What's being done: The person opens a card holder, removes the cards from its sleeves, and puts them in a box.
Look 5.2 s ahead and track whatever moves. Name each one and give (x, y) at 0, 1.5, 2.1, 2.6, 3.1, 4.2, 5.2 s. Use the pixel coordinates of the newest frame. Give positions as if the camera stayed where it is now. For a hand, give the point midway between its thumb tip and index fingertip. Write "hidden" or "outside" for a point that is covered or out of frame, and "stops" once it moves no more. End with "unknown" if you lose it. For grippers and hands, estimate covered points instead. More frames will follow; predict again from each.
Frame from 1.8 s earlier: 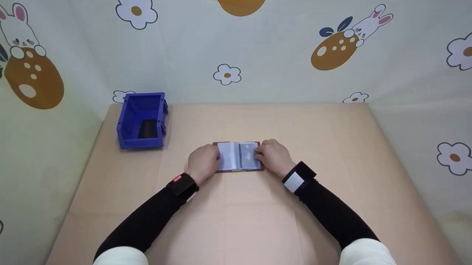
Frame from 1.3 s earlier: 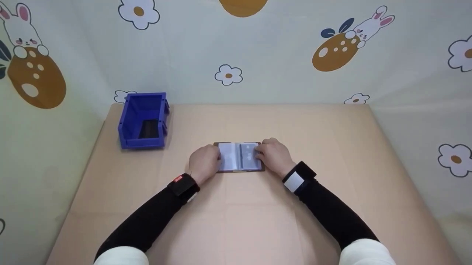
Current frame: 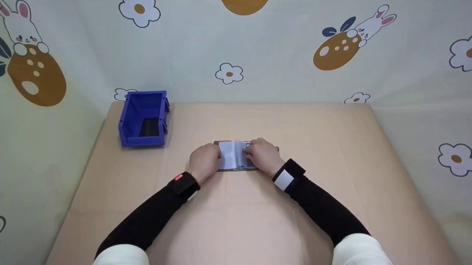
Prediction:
left hand: (215, 162) (234, 166) (232, 166) (232, 164) (221, 163) (213, 167) (211, 166)
right hand: (244, 158) (240, 159) (239, 158) (244, 151) (251, 152) (253, 156) (252, 156)

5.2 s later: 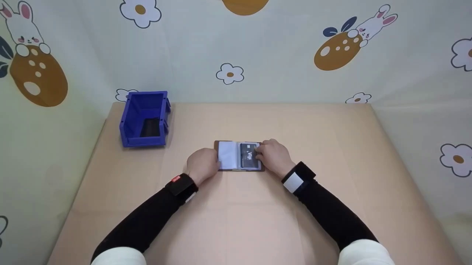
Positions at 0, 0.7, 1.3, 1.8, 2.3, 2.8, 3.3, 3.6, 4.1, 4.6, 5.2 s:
left hand: (212, 166) (225, 159) (233, 162) (232, 163) (233, 164) (233, 163) (234, 165) (234, 164) (234, 165) (233, 164) (225, 163)

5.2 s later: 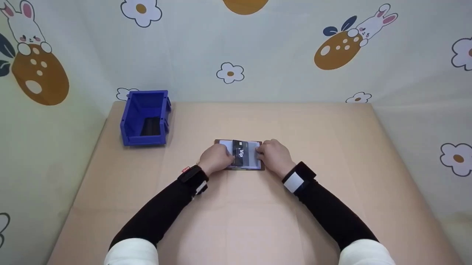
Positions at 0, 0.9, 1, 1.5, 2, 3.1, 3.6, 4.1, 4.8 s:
black VIP card: (240, 153) (230, 151) (229, 150) (210, 126) (166, 107) (150, 123) stops
left hand: (225, 162) (215, 161) (214, 160) (193, 138) (151, 120) (133, 128) (136, 126) (178, 129) (214, 156)

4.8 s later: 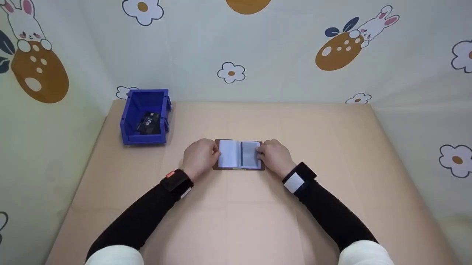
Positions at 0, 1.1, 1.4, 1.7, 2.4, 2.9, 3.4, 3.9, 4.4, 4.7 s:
left hand: (214, 156) (218, 161) (218, 161) (217, 162) (217, 162) (217, 162) (218, 162) (217, 162) (229, 163) (234, 165)
right hand: (254, 156) (254, 156) (254, 155) (254, 152) (253, 154) (248, 156) (244, 157) stops

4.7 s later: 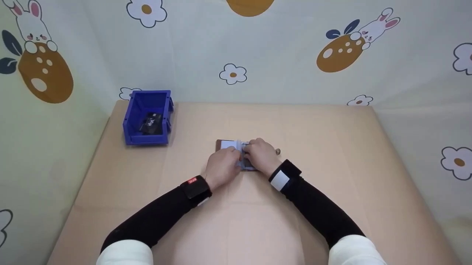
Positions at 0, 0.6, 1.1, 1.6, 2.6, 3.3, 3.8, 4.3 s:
left hand: (236, 166) (236, 164) (231, 164) (225, 161) (214, 166) stops

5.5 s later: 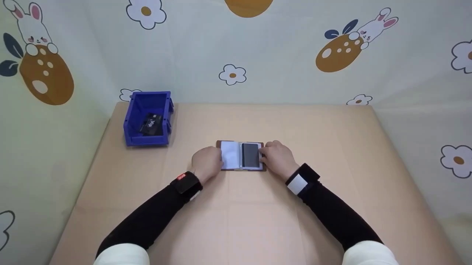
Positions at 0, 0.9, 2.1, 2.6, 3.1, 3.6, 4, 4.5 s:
plain black card: (251, 155) (251, 155) (251, 155) (251, 155) (250, 155) (243, 155) (238, 154) (234, 152)
left hand: (215, 164) (218, 163) (234, 162) (235, 162) (236, 162) (227, 161) (222, 160) (217, 159)

